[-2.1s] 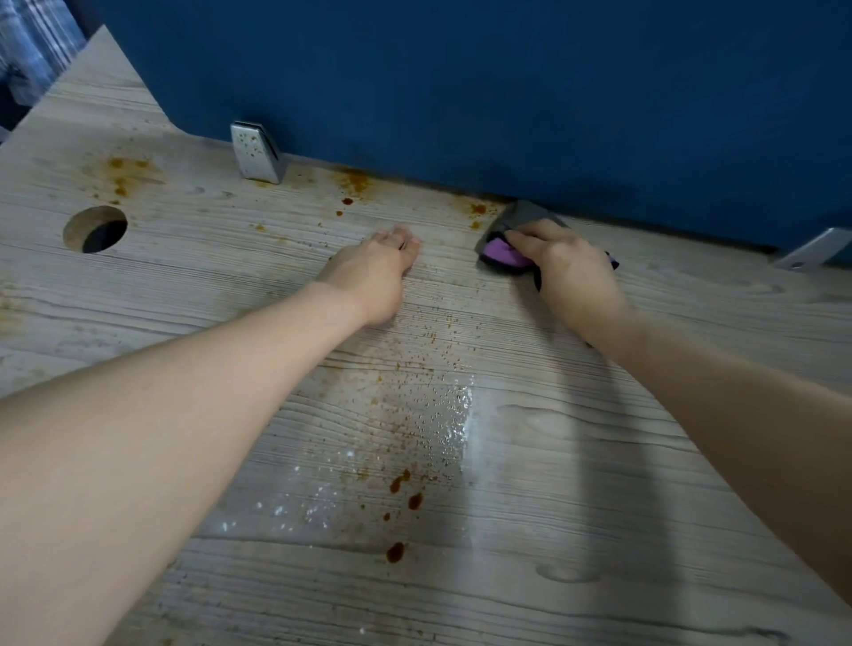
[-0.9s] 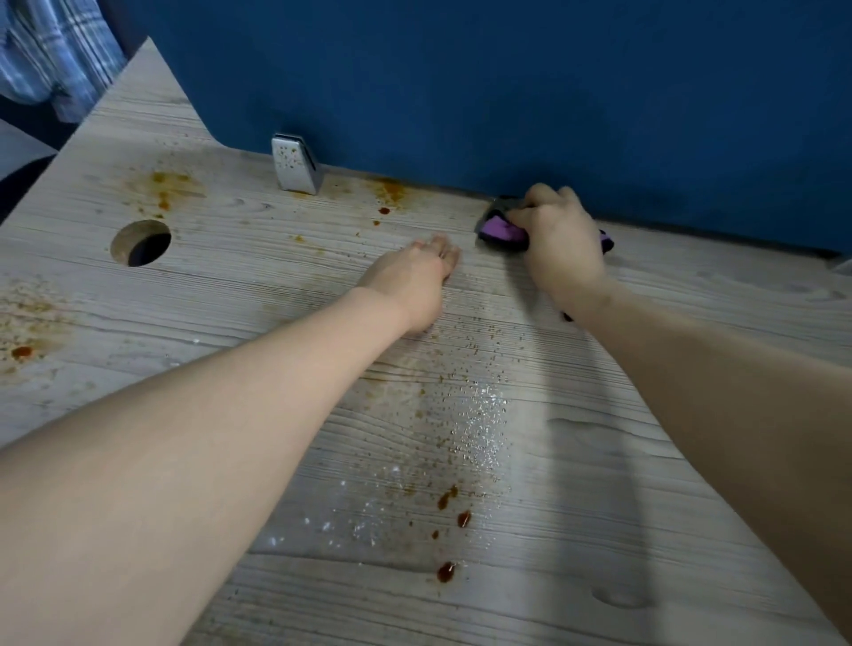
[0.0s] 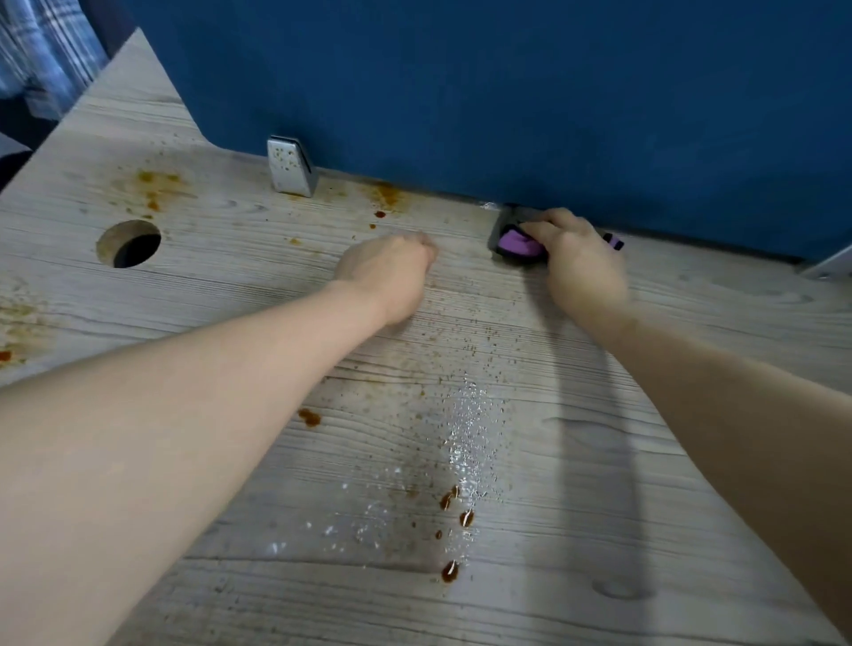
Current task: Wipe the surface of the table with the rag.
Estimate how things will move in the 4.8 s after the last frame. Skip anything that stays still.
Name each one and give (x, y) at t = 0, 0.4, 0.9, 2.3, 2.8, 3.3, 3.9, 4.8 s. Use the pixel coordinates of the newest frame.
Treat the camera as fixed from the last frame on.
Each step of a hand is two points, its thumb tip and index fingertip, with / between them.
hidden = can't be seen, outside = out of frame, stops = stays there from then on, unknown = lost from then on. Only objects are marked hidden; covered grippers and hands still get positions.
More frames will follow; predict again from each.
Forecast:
gray and purple rag: (541, 238) (493, 225) (547, 234) (492, 234) (507, 230) (476, 221) (454, 216) (422, 218)
left hand: (400, 262)/(439, 232) (364, 261)/(400, 221) (371, 272)/(398, 222) (365, 262)/(400, 219) (361, 257)/(399, 230) (301, 244)/(325, 209) stops
right hand: (560, 250)/(528, 214) (498, 221)/(481, 213) (564, 237)/(537, 214) (495, 240)/(471, 220) (528, 233)/(505, 209) (476, 217)/(457, 188) (463, 217)/(447, 202) (438, 222)/(418, 211)

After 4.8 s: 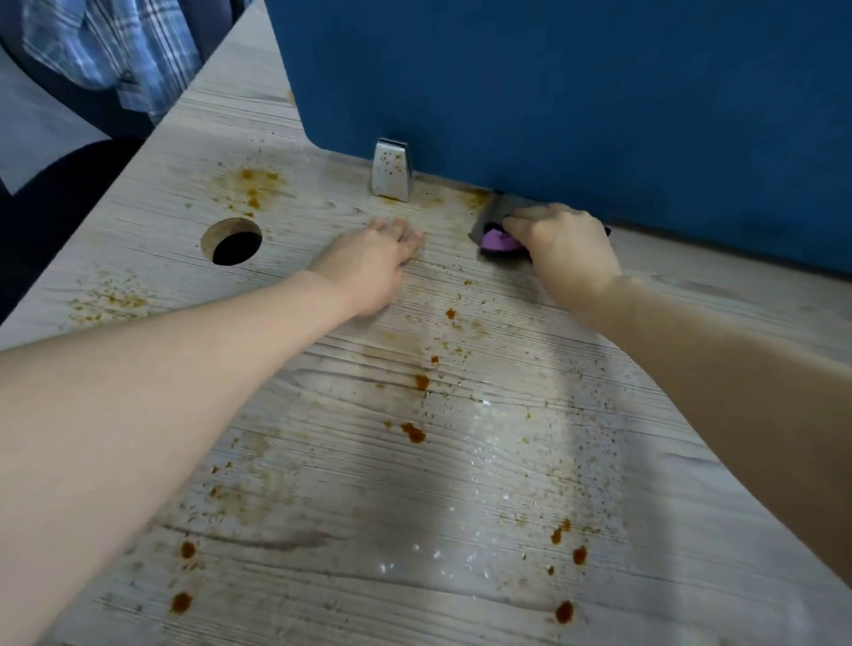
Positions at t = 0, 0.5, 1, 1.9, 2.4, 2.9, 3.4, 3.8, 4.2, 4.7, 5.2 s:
gray and purple rag: (522, 229) (483, 215) (451, 208) (474, 208) (507, 207) (488, 207) (457, 200) (487, 217) (439, 210) (439, 208) (476, 219)
left hand: (396, 252)/(423, 214) (393, 249)/(423, 212) (391, 252)/(422, 218) (388, 252)/(421, 216) (386, 251)/(421, 212) (386, 251)/(422, 213) (391, 252)/(420, 217) (383, 252)/(420, 213) (391, 255)/(418, 230) (388, 255)/(419, 221) (351, 254)/(364, 214)
right hand: (541, 234)/(517, 222) (493, 215)/(473, 207) (450, 205)/(441, 198) (473, 189)/(460, 187) (519, 186)/(514, 192) (508, 196)/(507, 201) (473, 195)/(472, 197) (501, 217)/(490, 200) (444, 216)/(447, 222) (453, 204)/(448, 208) (477, 225)/(454, 203)

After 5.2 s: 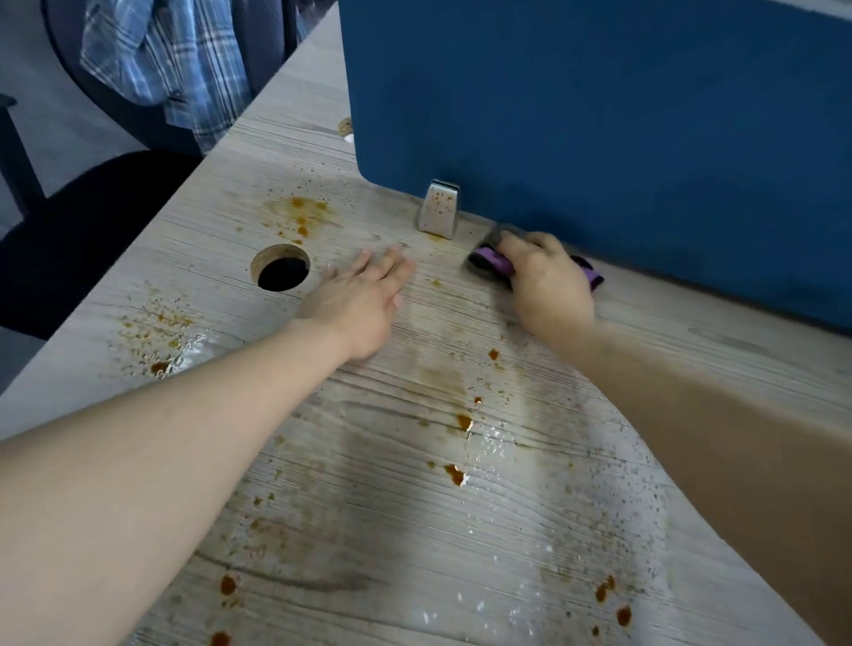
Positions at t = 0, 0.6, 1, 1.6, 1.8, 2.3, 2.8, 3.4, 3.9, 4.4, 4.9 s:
gray and purple rag: (519, 261) (495, 252) (494, 252) (554, 271) (612, 287) (579, 281) (617, 289) (648, 302) (700, 325) (715, 329) (708, 341)
left hand: (396, 288)/(409, 248) (395, 288)/(411, 248) (396, 287)/(411, 249) (423, 303)/(455, 251) (434, 295)/(454, 262) (436, 299)/(470, 253) (433, 298)/(471, 252) (434, 296)/(470, 252) (520, 314)/(555, 268) (535, 336)/(581, 287) (535, 334)/(580, 286)
right hand: (521, 267)/(498, 244) (494, 259)/(471, 239) (498, 261)/(464, 233) (555, 285)/(522, 230) (630, 315)/(583, 252) (583, 299)/(548, 250) (625, 307)/(590, 257) (647, 316)/(616, 272) (697, 347)/(670, 295) (716, 354)/(685, 303) (707, 360)/(675, 310)

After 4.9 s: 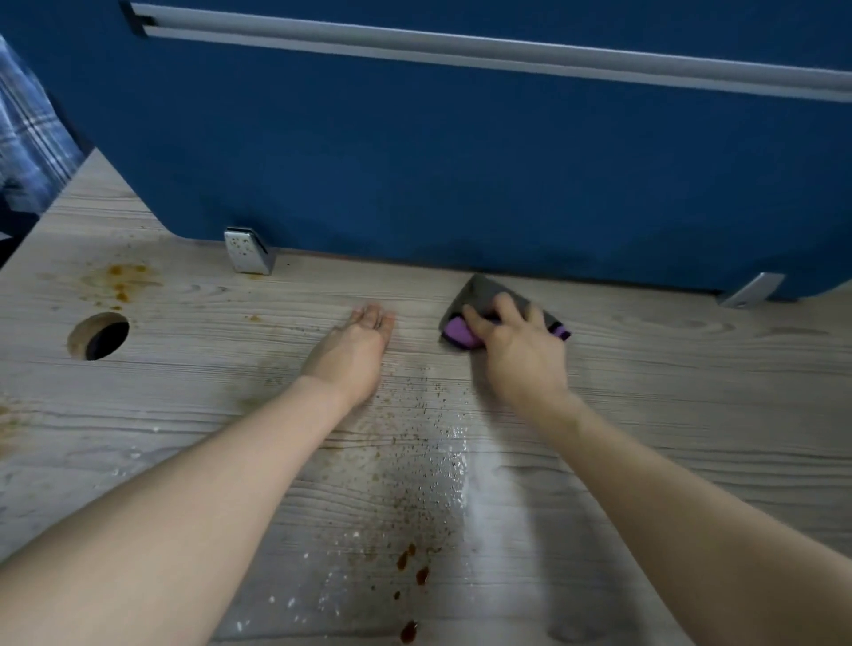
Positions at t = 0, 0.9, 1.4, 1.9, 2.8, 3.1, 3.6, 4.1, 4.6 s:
gray and purple rag: (495, 317) (477, 341) (459, 370) (447, 367) (449, 338) (444, 339) (410, 378) (404, 371) (403, 382)
left hand: (354, 343)/(389, 292) (360, 341)/(389, 291) (364, 340)/(390, 292) (370, 338)/(391, 294) (366, 336)/(390, 293) (366, 338)/(390, 293) (311, 364)/(341, 318) (311, 363)/(342, 318) (313, 376)/(341, 321)
right hand: (496, 334)/(468, 296) (468, 354)/(458, 323) (422, 392)/(419, 336) (413, 387)/(410, 334) (418, 345)/(423, 299) (413, 346)/(414, 301) (383, 398)/(384, 341) (375, 388)/(375, 334) (378, 388)/(369, 341)

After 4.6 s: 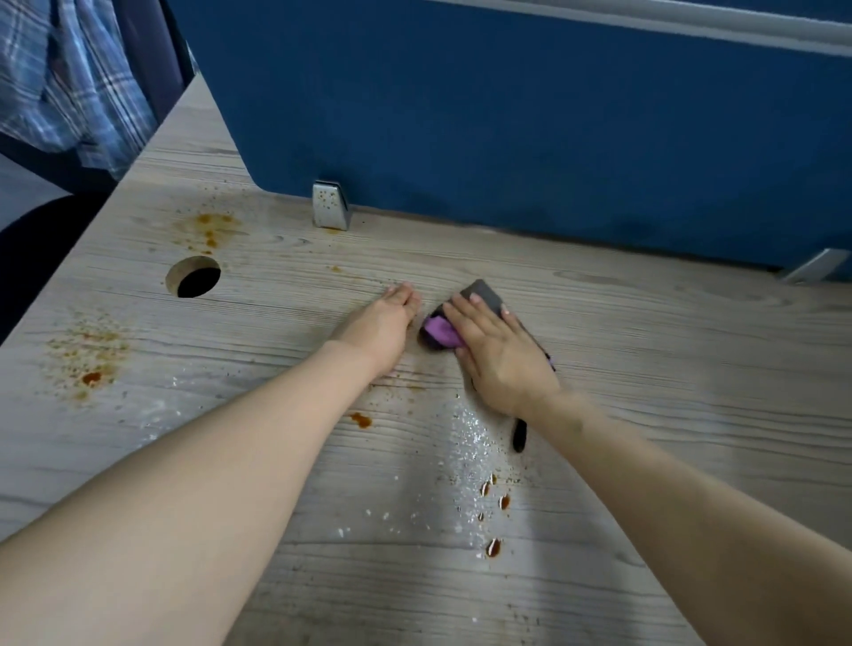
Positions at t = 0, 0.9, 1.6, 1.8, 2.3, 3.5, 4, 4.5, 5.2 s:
gray and purple rag: (479, 333) (541, 409) (539, 360) (514, 415) (499, 413) (472, 424) (491, 445) (508, 448) (528, 438)
left hand: (390, 325)/(416, 276) (385, 415)/(430, 352) (389, 412)/(433, 357) (390, 412)/(431, 358) (397, 406)/(431, 356) (333, 444)/(369, 372) (370, 430)/(368, 373) stops
right hand: (457, 337)/(447, 294) (538, 354)/(540, 312) (496, 331)/(506, 296) (461, 394)/(468, 347) (457, 395)/(455, 343) (427, 413)/(424, 361) (441, 430)/(442, 373) (461, 431)/(464, 378) (484, 414)/(486, 364)

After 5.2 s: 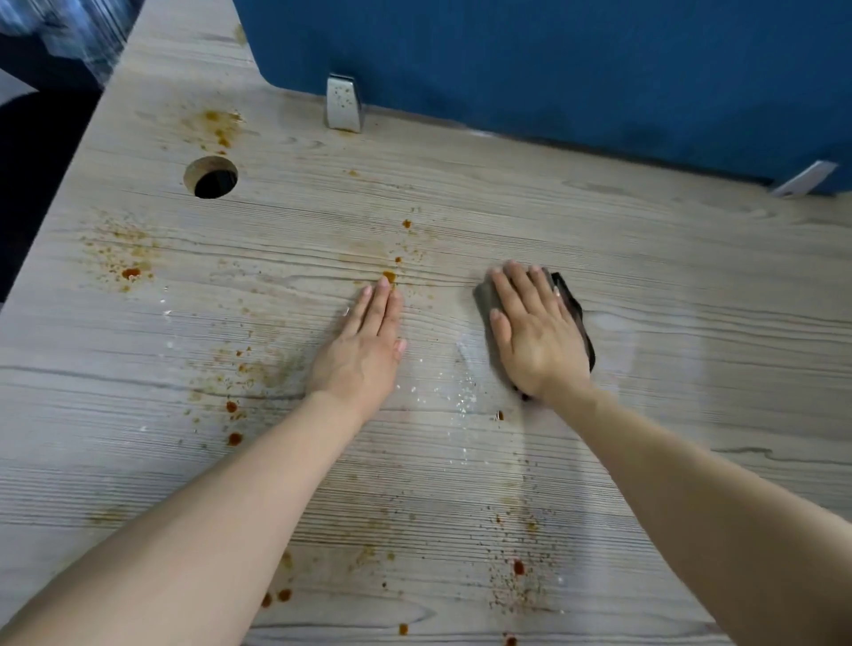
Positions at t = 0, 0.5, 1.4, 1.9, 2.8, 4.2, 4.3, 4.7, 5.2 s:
gray and purple rag: (535, 328) (537, 378) (491, 359) (487, 368) (538, 424) (582, 502) (570, 544) (586, 494) (616, 493)
left hand: (399, 325)/(391, 274) (398, 327)/(390, 277) (399, 329)/(390, 278) (400, 329)/(392, 278) (418, 393)/(439, 341) (434, 490)/(444, 429) stops
right hand: (498, 307)/(499, 266) (501, 356)/(514, 308) (452, 339)/(457, 294) (446, 352)/(449, 306) (487, 407)/(486, 357) (537, 482)/(546, 423) (524, 531)/(527, 462) (538, 478)/(546, 419) (576, 471)/(585, 423)

